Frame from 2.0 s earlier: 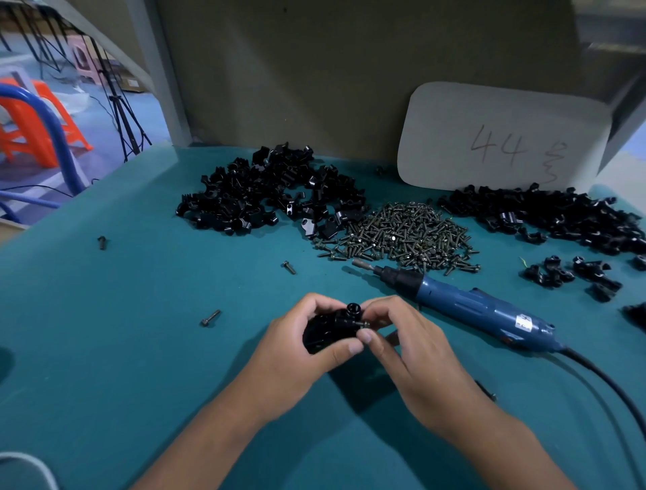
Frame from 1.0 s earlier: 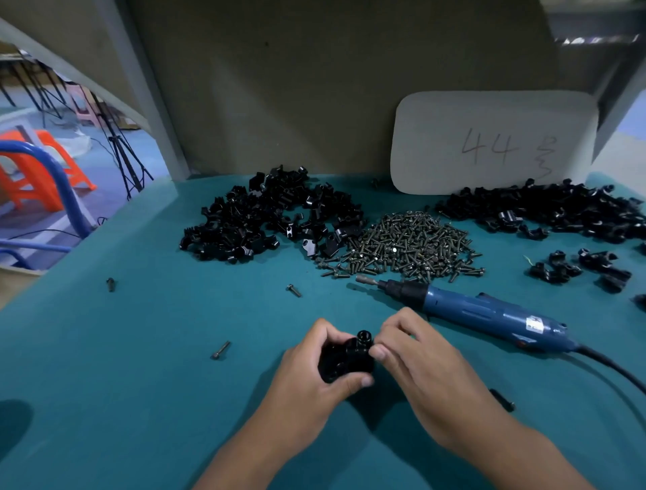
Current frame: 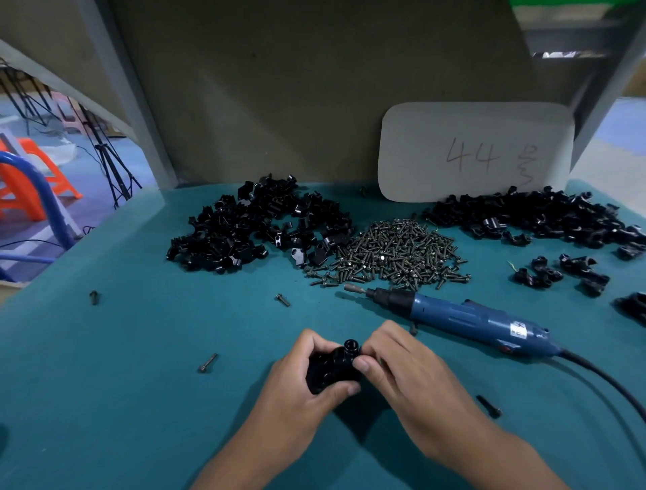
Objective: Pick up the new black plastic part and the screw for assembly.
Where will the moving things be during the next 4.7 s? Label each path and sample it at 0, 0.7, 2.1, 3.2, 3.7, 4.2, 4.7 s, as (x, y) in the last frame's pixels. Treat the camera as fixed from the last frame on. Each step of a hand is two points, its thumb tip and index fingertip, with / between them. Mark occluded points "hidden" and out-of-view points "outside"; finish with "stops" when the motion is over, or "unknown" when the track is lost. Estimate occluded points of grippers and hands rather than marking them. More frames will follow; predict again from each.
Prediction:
black plastic bracket body: (324, 371) (323, 370) (319, 366) (319, 355) (319, 357) (316, 357) (306, 351)
black clamp cap with round socket: (350, 355) (349, 355) (344, 347) (351, 338) (354, 341) (351, 340) (338, 334)
left hand: (362, 386)/(339, 358) (358, 386)/(337, 358) (364, 380)/(338, 350) (343, 351)/(350, 330) (347, 353)/(349, 333) (343, 353)/(345, 328) (331, 348)/(335, 329)
right hand: (358, 358)/(366, 372) (360, 358)/(369, 370) (354, 366)/(351, 342) (348, 362)/(356, 335) (348, 367)/(361, 339) (345, 362)/(355, 334) (387, 351)/(370, 321)

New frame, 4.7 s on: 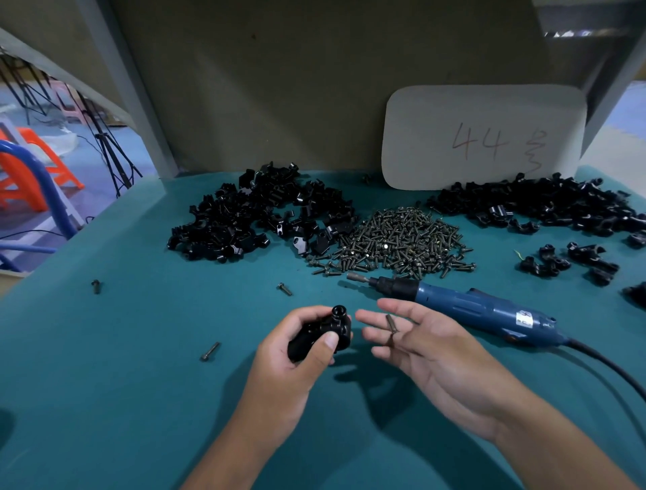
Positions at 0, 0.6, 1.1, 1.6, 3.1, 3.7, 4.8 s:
black plastic bracket body: (308, 339) (311, 339) (311, 340) (316, 343) (323, 348) (320, 354) (317, 346)
black clamp cap with round socket: (340, 323) (342, 325) (343, 325) (349, 328) (353, 334) (351, 334) (343, 330)
metal screw: (391, 324) (369, 333) (357, 333) (358, 332) (362, 331) (361, 337) (353, 336)
left hand: (334, 337)/(338, 318) (337, 340)/(339, 309) (337, 340)/(339, 313) (343, 343)/(344, 311) (356, 349)/(347, 315) (357, 351)/(353, 328) (361, 355)/(343, 322)
right hand: (390, 340)/(373, 310) (373, 326)/(366, 312) (362, 338)/(365, 315) (365, 338)/(367, 320) (368, 334)/(368, 330) (362, 337)/(367, 331) (353, 342)/(354, 336)

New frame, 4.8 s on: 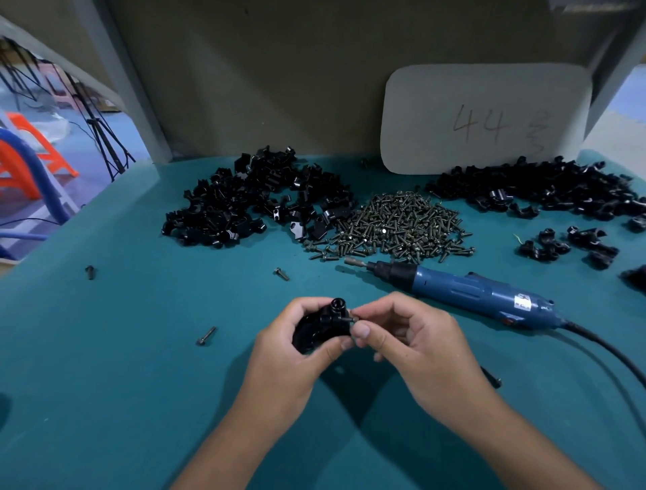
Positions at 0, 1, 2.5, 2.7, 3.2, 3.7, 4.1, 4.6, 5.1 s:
black plastic bracket body: (313, 329) (318, 335) (301, 310) (300, 310) (297, 309) (295, 305) (305, 312) (312, 324) (318, 333)
black clamp cap with round socket: (339, 313) (346, 317) (320, 294) (320, 294) (316, 294) (312, 291) (323, 298) (337, 307) (345, 315)
metal screw: hidden hidden hidden hidden (413, 226) (413, 210) (380, 295) (356, 321) (361, 334)
left hand: (358, 338)/(340, 305) (351, 334)/(344, 309) (326, 319)/(331, 292) (331, 317)/(331, 294) (318, 316)/(322, 295) (314, 311)/(323, 293) (326, 319)/(335, 298) (344, 333)/(340, 306) (351, 345)/(343, 314)
right hand: (350, 324)/(351, 319) (359, 325)/(359, 324) (402, 280)/(391, 293) (394, 287)/(389, 290) (402, 231)/(408, 225) (415, 203)/(414, 213) (379, 296)/(372, 312) (367, 325)/(363, 321) (362, 331)/(374, 337)

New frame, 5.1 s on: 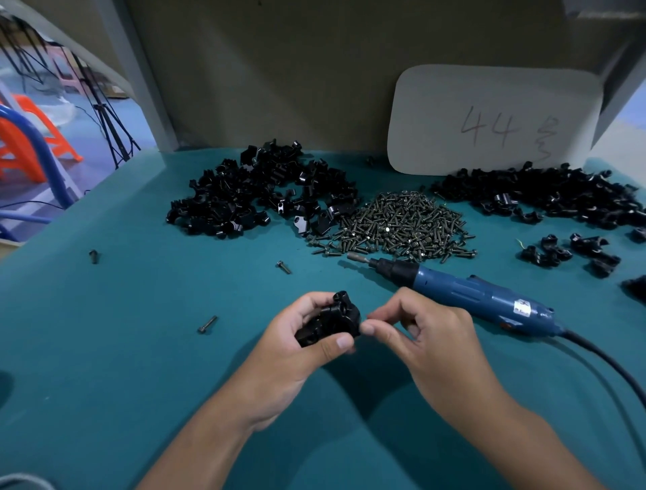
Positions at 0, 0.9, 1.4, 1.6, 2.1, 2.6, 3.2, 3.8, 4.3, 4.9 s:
black plastic bracket body: (319, 326) (326, 333) (324, 333) (326, 335) (325, 330) (325, 326) (330, 335) (362, 378) (372, 387) (372, 387)
black clamp cap with round socket: (346, 310) (355, 316) (352, 316) (354, 316) (359, 303) (355, 308) (352, 319) (392, 327) stops
left hand: (351, 339)/(344, 309) (356, 346)/(351, 315) (355, 347)/(351, 316) (357, 347)/(352, 316) (363, 345)/(349, 300) (358, 333)/(346, 308) (332, 315)/(351, 317) (391, 392)/(393, 359) (293, 270)/(292, 265) (244, 224)/(241, 208)
right hand: (363, 326)/(374, 332) (372, 328)/(389, 353) (371, 324)/(389, 356) (377, 321)/(379, 349) (361, 319)/(363, 316) (361, 323)/(358, 309) (369, 312)/(360, 308) (397, 288)/(411, 311) (394, 308)/(400, 331) (374, 329)/(392, 320)

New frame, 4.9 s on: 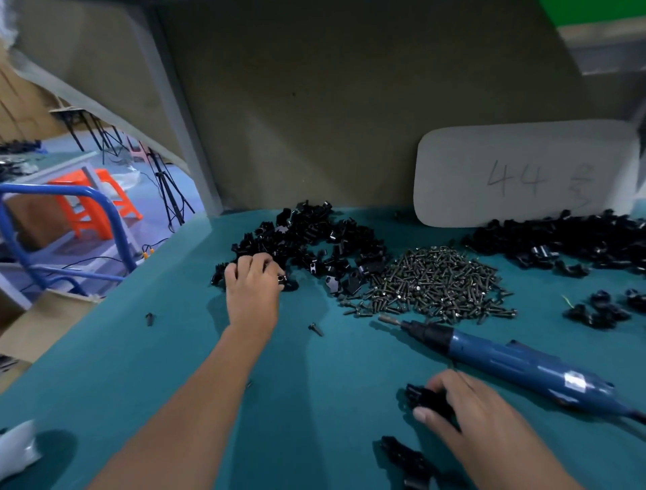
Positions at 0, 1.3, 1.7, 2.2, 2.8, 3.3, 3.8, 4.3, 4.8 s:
black clamp cap with round socket: (427, 401) (396, 388) (402, 388) (402, 386) (396, 390) (396, 391) (387, 394) stops
black plastic bracket body: (260, 271) (371, 419) (358, 393) (363, 402) (363, 411) (361, 414) (352, 410) stops
metal screw: hidden hidden hidden hidden hidden hidden (423, 381) (401, 391) (404, 395)
left hand: (279, 285)/(276, 270) (362, 392)/(377, 419) (369, 403)/(372, 374) (384, 408)/(381, 372) (389, 408)/(392, 382) (390, 407)/(391, 380) (379, 400)/(383, 383) (380, 396)/(381, 379) (383, 404)/(383, 382)
right hand: (408, 401)/(427, 392) (406, 404)/(392, 381) (410, 400)/(397, 383) (410, 398)/(396, 377) (403, 404)/(401, 391) (398, 408)/(397, 397) (428, 373)/(418, 368) (405, 396)/(403, 384) (408, 404)/(402, 384)

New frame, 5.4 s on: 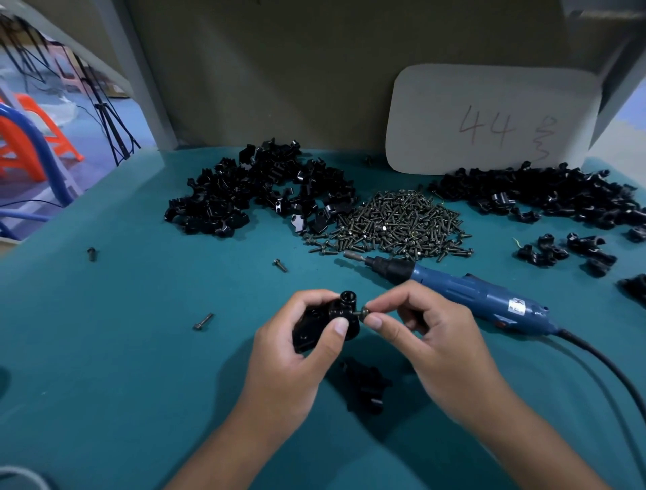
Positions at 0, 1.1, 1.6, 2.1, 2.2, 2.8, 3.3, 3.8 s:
black clamp cap with round socket: (347, 311) (361, 322) (354, 311) (333, 288) (336, 289) (344, 294) (343, 294) (350, 301)
black plastic bracket body: (313, 327) (325, 337) (319, 325) (307, 309) (308, 309) (315, 313) (312, 314) (317, 324)
metal screw: hidden hidden hidden (396, 314) (395, 307) (373, 307) (363, 310) (364, 320)
left hand: (343, 319)/(343, 305) (355, 331)/(356, 310) (349, 317)/(350, 301) (337, 313)/(340, 289) (339, 316)/(339, 288) (348, 324)/(349, 292) (343, 326)/(345, 296) (356, 334)/(350, 309)
right hand: (364, 318)/(368, 314) (369, 322)/(390, 347) (375, 306)/(380, 340) (394, 299)/(380, 279) (395, 292)/(383, 275) (373, 309)/(382, 295) (367, 315)/(362, 303) (362, 316)/(374, 323)

